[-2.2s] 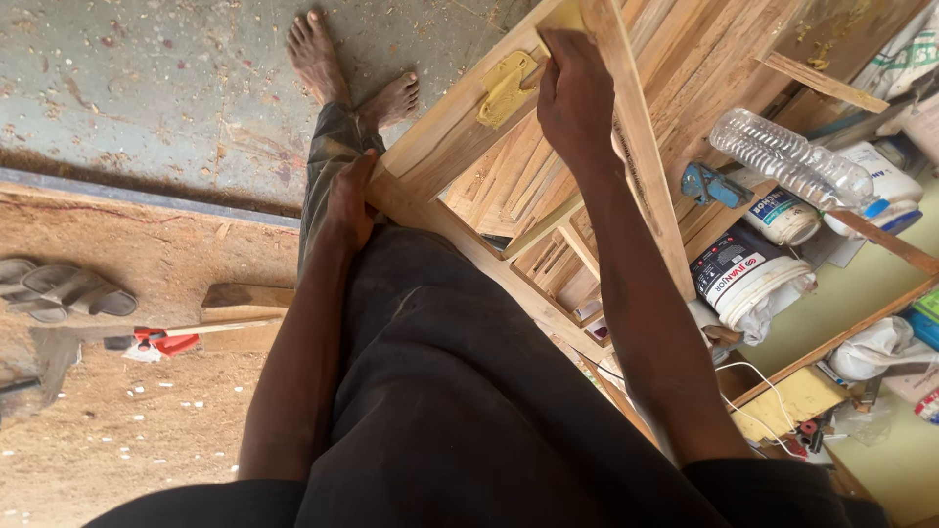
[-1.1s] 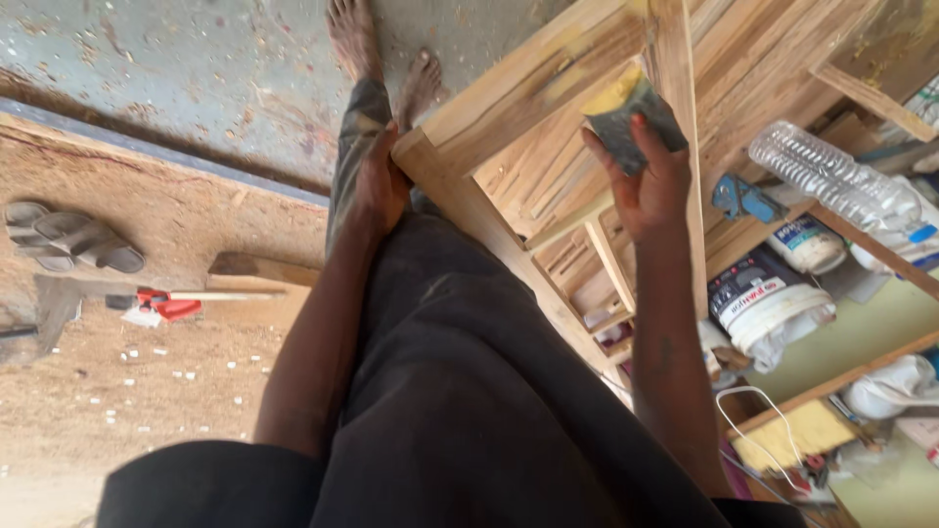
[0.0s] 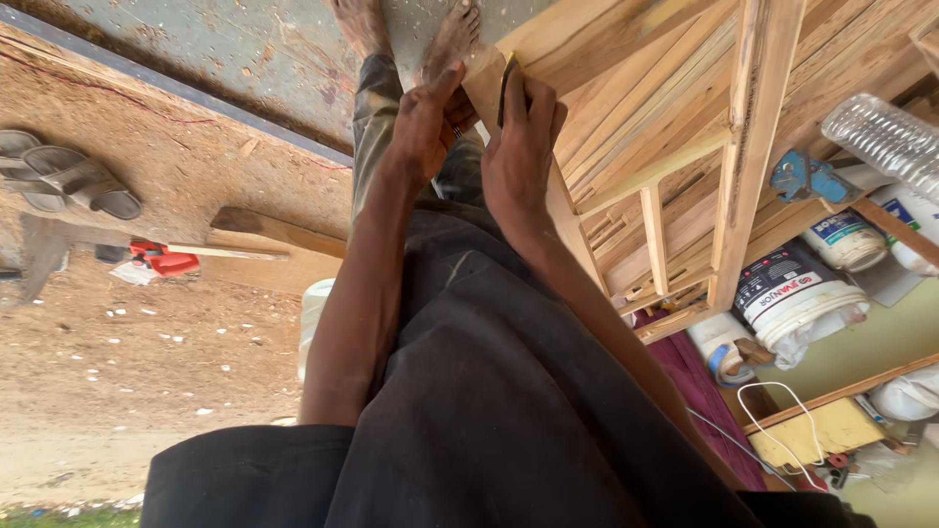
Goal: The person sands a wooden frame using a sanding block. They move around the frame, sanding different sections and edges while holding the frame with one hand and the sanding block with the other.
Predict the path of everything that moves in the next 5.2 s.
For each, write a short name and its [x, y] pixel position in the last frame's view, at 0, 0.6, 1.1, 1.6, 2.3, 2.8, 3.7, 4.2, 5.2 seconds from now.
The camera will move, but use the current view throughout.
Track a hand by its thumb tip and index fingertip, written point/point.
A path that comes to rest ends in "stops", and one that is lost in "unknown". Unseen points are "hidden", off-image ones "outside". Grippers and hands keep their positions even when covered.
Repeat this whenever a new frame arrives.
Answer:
metal scraper with yellow putty: [508, 85] [504, 69] [512, 60] [532, 84] [507, 68] [505, 134] [528, 65] [521, 56] [590, 75]
wooden frame with crossbars: [654, 239] [640, 230] [634, 220] [640, 219] [640, 205] [629, 218] [631, 235] [621, 236] [607, 246]
left hand: [455, 63]/[476, 77] [454, 55]/[475, 76] [461, 46]/[470, 81] [467, 40]/[474, 82] [466, 38]/[474, 66] [444, 32]/[483, 58] [435, 35]/[467, 58] [431, 34]/[468, 43] [423, 30]/[448, 44]
right hand: [503, 128]/[514, 69] [494, 118]/[498, 66] [526, 104]/[516, 53] [539, 114]/[535, 77] [529, 92]/[511, 43] [524, 145]/[499, 118] [556, 94]/[528, 78] [542, 76]/[515, 51] [625, 97]/[589, 57]

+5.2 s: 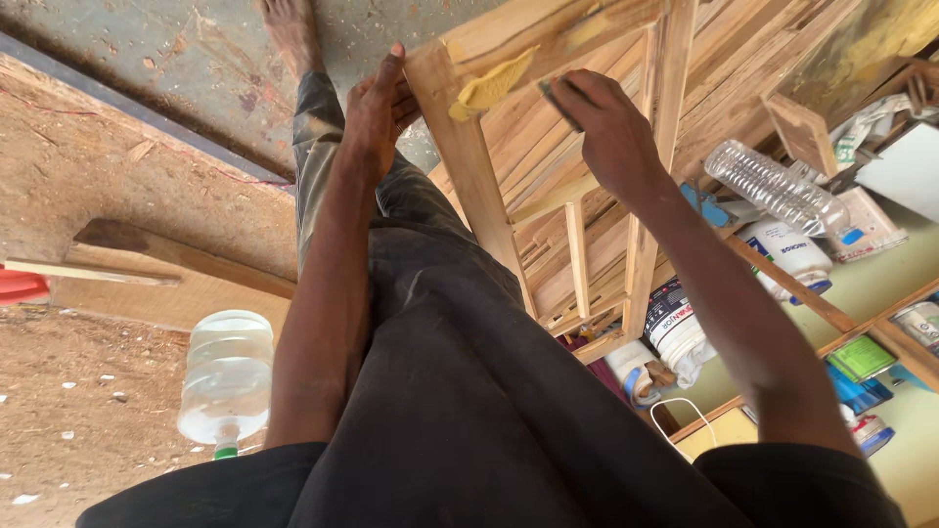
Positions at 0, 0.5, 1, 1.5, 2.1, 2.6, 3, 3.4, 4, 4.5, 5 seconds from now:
metal scraper with yellow putty: [559, 100] [525, 71] [469, 99] [520, 134] [590, 137] [612, 191] [608, 216] [591, 213] [584, 202] [502, 127] [398, 27]
wooden frame with crossbars: [578, 258] [574, 253] [613, 206] [612, 214] [613, 232] [614, 254] [607, 245] [604, 234] [611, 228] stops
left hand: [401, 53]/[421, 67] [412, 59]/[433, 74] [403, 60]/[430, 67] [415, 64]/[440, 72] [471, 97]/[466, 61] [452, 108]/[476, 70] [491, 165]/[523, 120] [459, 99]/[512, 103] [485, 93]/[498, 87] [490, 154]/[487, 148] [382, 39]/[392, 44]
right hand: [591, 121]/[558, 84] [530, 89]/[525, 49] [475, 126]/[471, 84] [506, 140]/[505, 122] [591, 137]/[584, 116] [614, 190]/[610, 174] [611, 216]/[607, 201] [597, 213]/[589, 197] [591, 204]/[583, 190] [513, 153]/[509, 123] [461, 130]/[513, 83]

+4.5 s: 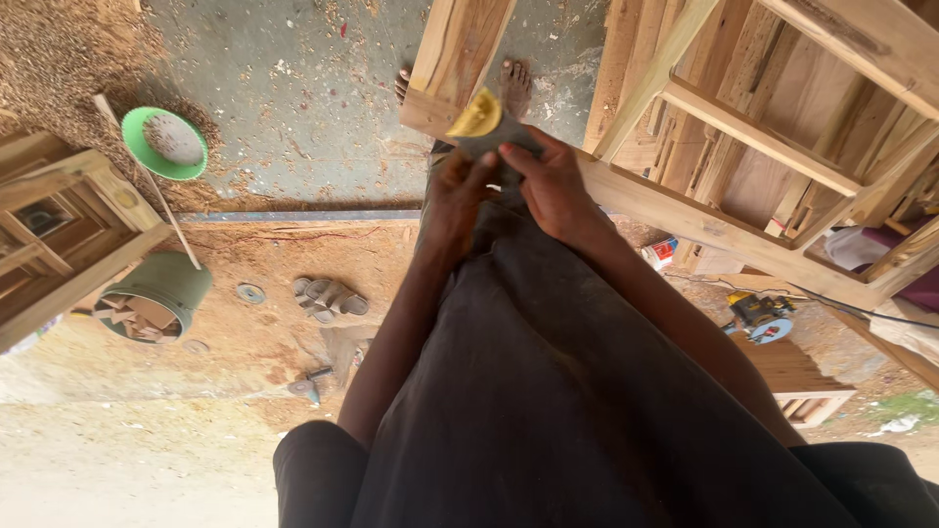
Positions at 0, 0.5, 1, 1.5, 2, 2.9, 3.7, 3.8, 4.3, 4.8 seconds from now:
metal scraper with yellow putty: [491, 131] [393, 96] [410, 91] [419, 92] [425, 97] [430, 98] stops
left hand: [487, 161]/[491, 154] [384, 113]/[396, 110] [399, 110]/[412, 105] [411, 108]/[420, 108] [414, 111]/[425, 108] [420, 106]/[430, 109] stops
right hand: [508, 149]/[502, 121] [482, 144]/[506, 78] [531, 128]/[523, 78] [525, 124]/[519, 105] [524, 143]/[530, 112] [494, 145]/[533, 100] [550, 136]/[599, 77] [538, 131]/[591, 68] [526, 133]/[561, 64] [545, 123]/[586, 65]

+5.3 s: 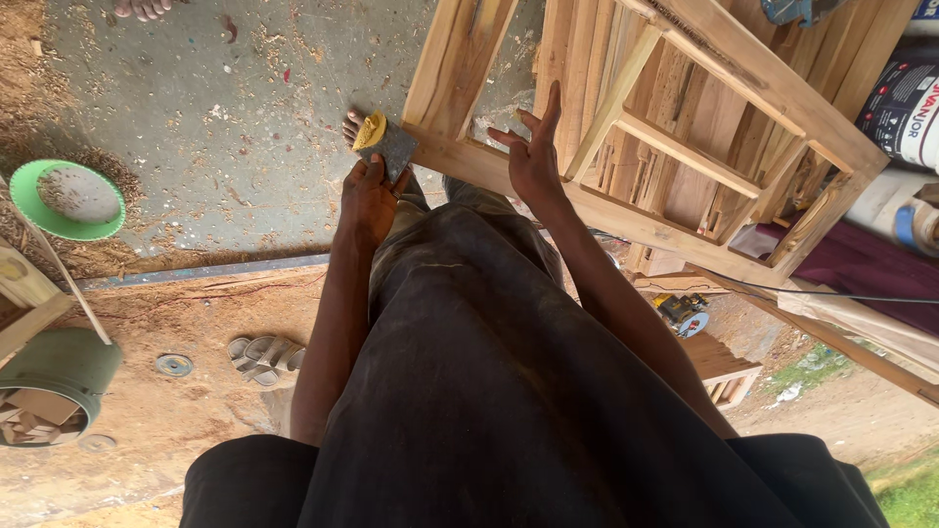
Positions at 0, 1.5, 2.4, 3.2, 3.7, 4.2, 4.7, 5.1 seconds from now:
metal scraper with yellow putty: [384, 144] [462, 125] [619, 164] [663, 177] [671, 161] [719, 122] [715, 116] [777, 98]
left hand: [371, 154]/[385, 149] [447, 138]/[442, 136] [625, 151]/[614, 153] [665, 163]/[663, 160] [675, 147]/[667, 149] [721, 108]/[717, 104] [707, 112]/[707, 120] [704, 88]/[712, 71]
right hand: [520, 140]/[551, 83] [691, 274]/[696, 256] [686, 314]/[689, 295] [743, 243]/[753, 226] [744, 202]/[769, 180] [719, 128]/[721, 120] [759, 149]/[765, 126] [770, 111]/[789, 89]

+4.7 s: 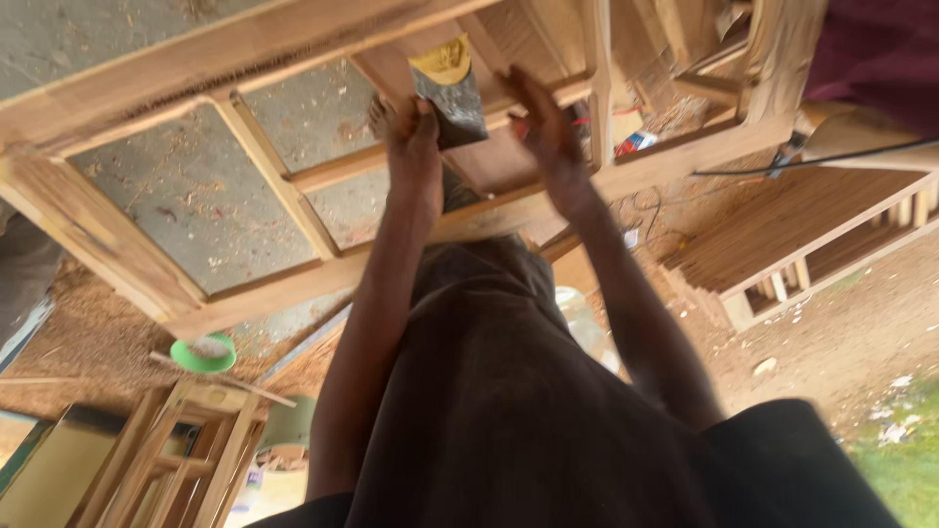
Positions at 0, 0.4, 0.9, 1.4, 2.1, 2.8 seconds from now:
metal scraper with yellow putty: [449, 94] [499, 5] outside outside [611, 117] [706, 170]
left hand: [424, 105]/[441, 109] [393, 82]/[378, 56] [326, 24]/outside [332, 21]/outside [343, 20]/outside outside
right hand: [509, 119]/[518, 59] [512, 26]/outside [502, 14]/outside outside [609, 131]/[612, 108] [707, 180]/[718, 155]

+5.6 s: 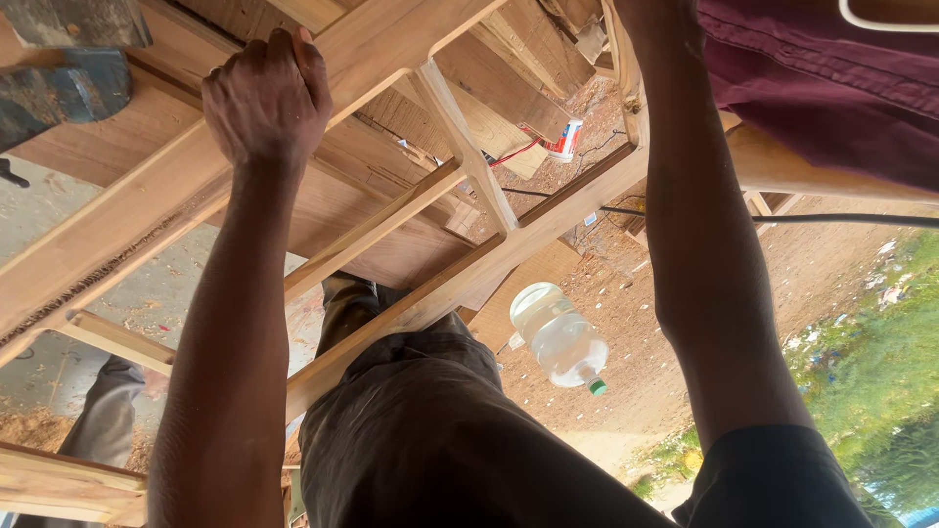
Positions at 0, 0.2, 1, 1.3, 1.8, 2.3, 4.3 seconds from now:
metal scraper with yellow putty: hidden hidden [489, 189] [500, 205] [495, 204] [471, 190] [583, 27]
wooden frame with crossbars: [374, 227] [366, 238] [303, 287] [306, 277] [306, 271] [318, 256] [296, 254]
left hand: [294, 37]/[288, 81] [303, 42]/[297, 68] [233, 352]/[217, 336] [236, 343]/[221, 319] [248, 310]/[224, 289] [345, 58]/[321, 76] outside/[334, 43]

